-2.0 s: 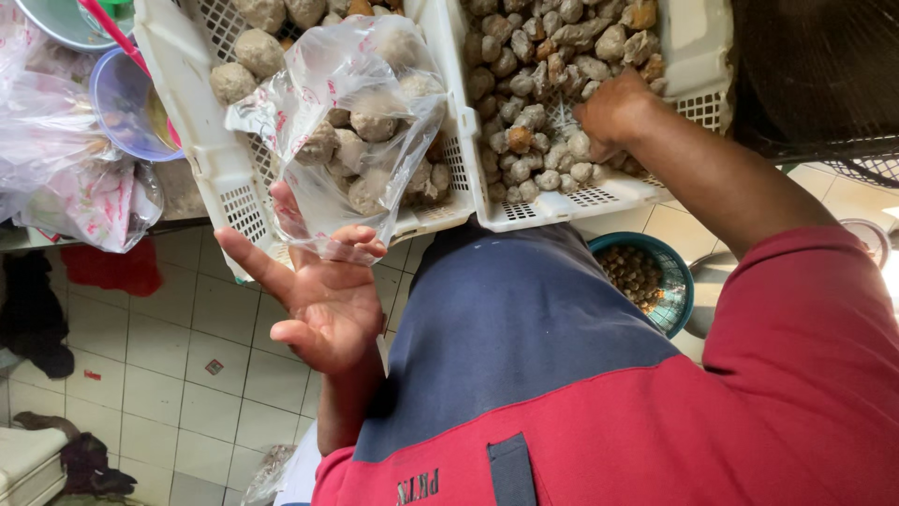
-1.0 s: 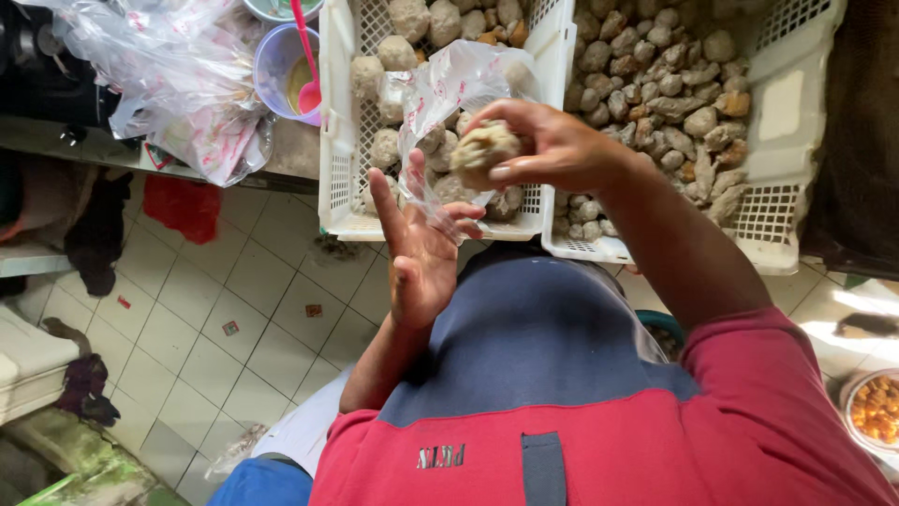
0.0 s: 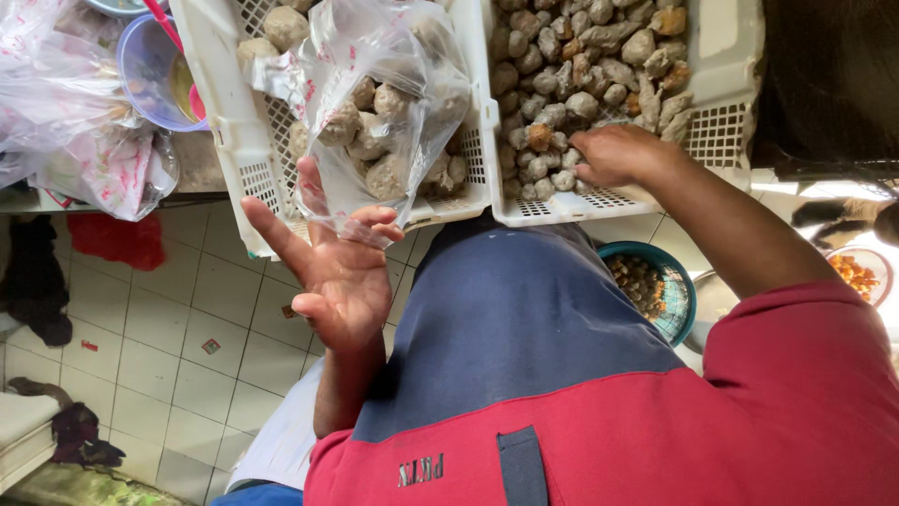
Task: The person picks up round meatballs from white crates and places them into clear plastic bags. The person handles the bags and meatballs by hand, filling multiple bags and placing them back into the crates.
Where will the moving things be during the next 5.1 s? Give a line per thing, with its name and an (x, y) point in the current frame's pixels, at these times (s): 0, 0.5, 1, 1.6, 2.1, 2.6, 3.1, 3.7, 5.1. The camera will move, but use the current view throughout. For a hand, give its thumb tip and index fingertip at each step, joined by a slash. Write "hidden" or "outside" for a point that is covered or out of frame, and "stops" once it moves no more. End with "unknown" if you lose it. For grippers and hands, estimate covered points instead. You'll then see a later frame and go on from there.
clear plastic bag with pink print for large meatballs: (377, 112) (360, 110) (304, 90) (303, 88) (347, 88) (360, 92) (369, 98) (365, 102) (336, 84)
large gray meatball: hidden hidden (581, 120) (370, 75) hidden hidden hidden hidden hidden
left hand: (294, 313)/(244, 205) (302, 302)/(251, 192) (313, 278)/(260, 170) (299, 291)/(244, 173) (259, 295)/(217, 189) (257, 294)/(219, 192) (262, 295)/(227, 194) (276, 294)/(234, 187) (305, 287)/(256, 168)
right hand: (582, 175)/(577, 144) (576, 194)/(576, 165) (595, 113)/(557, 106) (352, 93)/(340, 28) (535, 160)/(520, 120) (608, 157)/(600, 142) (585, 146)/(573, 136) (547, 169)/(531, 159) (372, 183)/(332, 136)

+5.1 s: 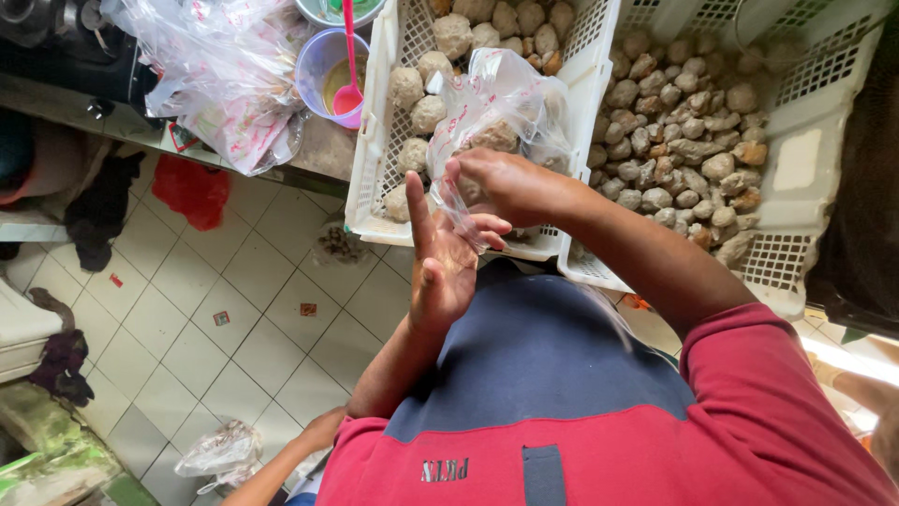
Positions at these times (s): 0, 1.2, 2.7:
clear plastic bag with pink print for large meatballs: (499, 126) (516, 143) (352, 363)
left hand: (423, 268)/(405, 170) (506, 151)/(527, 106) (281, 399)/(294, 357)
right hand: (469, 213)/(450, 167) (591, 243)/(599, 227) (575, 209)/(586, 188)

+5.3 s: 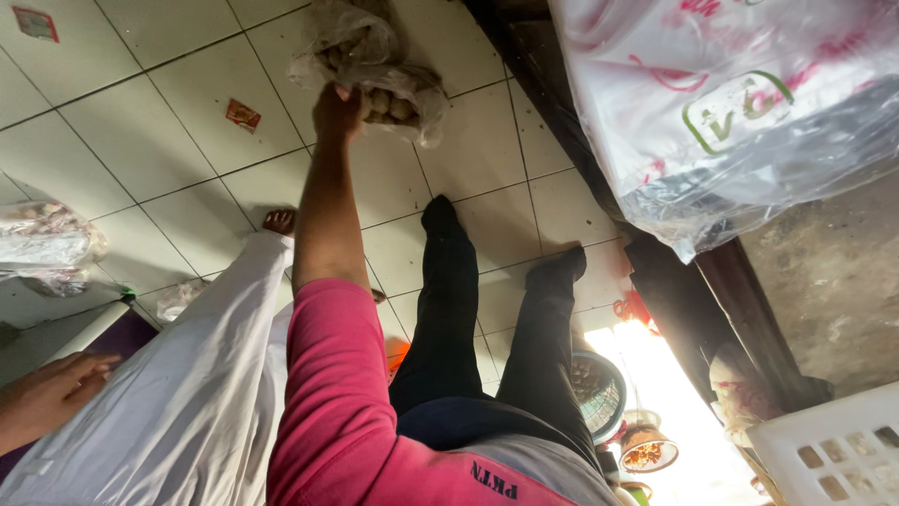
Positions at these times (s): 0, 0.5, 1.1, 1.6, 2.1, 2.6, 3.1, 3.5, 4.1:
clear plastic bag with pink print for large meatballs: (396, 103) (412, 126) stops
left hand: (376, 70)/(355, 87) (404, 166)/(393, 168) (432, 362)/(428, 361) outside outside outside outside outside outside

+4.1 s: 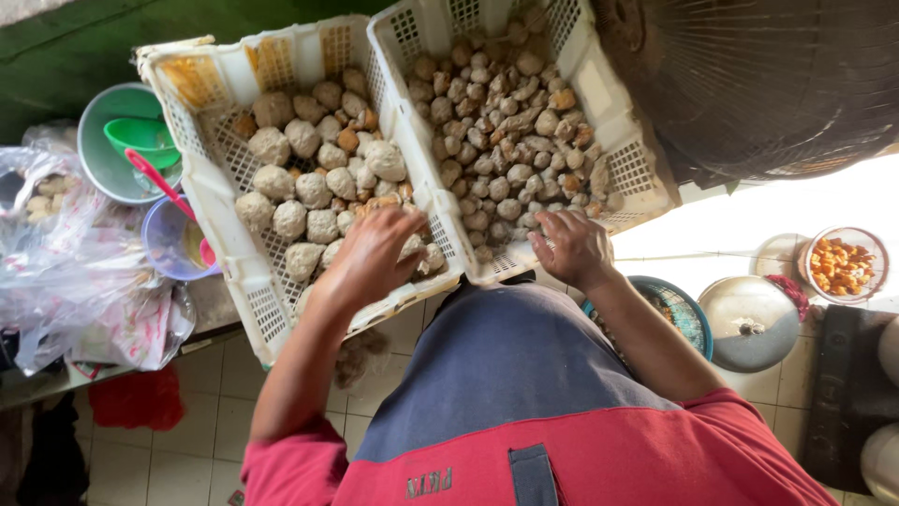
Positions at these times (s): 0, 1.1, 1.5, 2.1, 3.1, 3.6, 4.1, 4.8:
left hand: (422, 253)/(417, 219) (340, 284)/(321, 279) (339, 287)/(322, 283) (356, 282)/(336, 279) (345, 281)/(326, 278) (348, 275)/(328, 271) (351, 273)/(329, 269) (356, 284)/(335, 277)
right hand: (530, 234)/(538, 216) (477, 67)/(462, 32) unknown

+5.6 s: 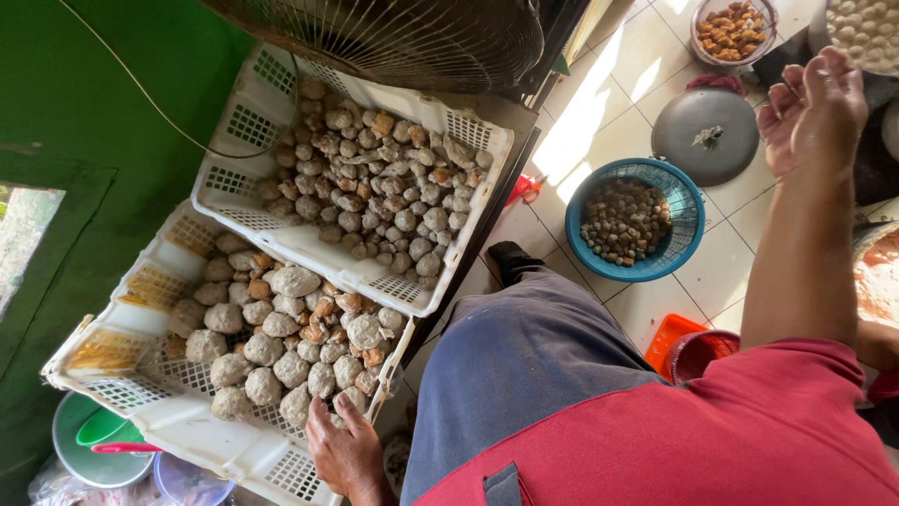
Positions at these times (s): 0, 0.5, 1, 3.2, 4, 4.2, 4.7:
clear plastic bag of small meatballs: hidden hidden hidden (637, 173) (347, 191) (363, 190) (347, 208)
left hand: (340, 397)/(314, 400) (343, 393)/(319, 399) (340, 394)/(309, 395) (523, 284)/(459, 232) (367, 223)/(328, 211) (367, 212)/(364, 200) (327, 237)/(309, 242)
right hand: (817, 60)/(826, 45) (807, 19)/outside (772, 68)/(811, 49) (648, 91)/(654, 75) (372, 203)/(376, 202) (415, 217)/(421, 207) (411, 221)/(399, 219)

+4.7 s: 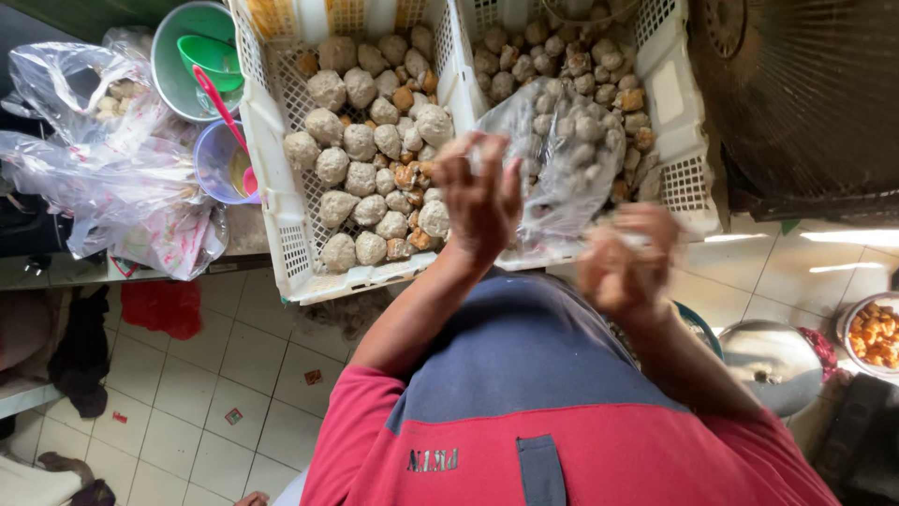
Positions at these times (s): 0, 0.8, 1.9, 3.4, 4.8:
clear plastic bag of small meatballs: (559, 157) (567, 137) stops
left hand: (518, 156)/(505, 146) (518, 152)/(530, 95) (514, 81)/(524, 98) (421, 263)/(422, 261) (312, 295)/(317, 285)
right hand: (597, 231)/(599, 224) (574, 132)/(623, 49) (572, 207)/(565, 163) (653, 190)/(653, 180) (450, 224)/(425, 226)

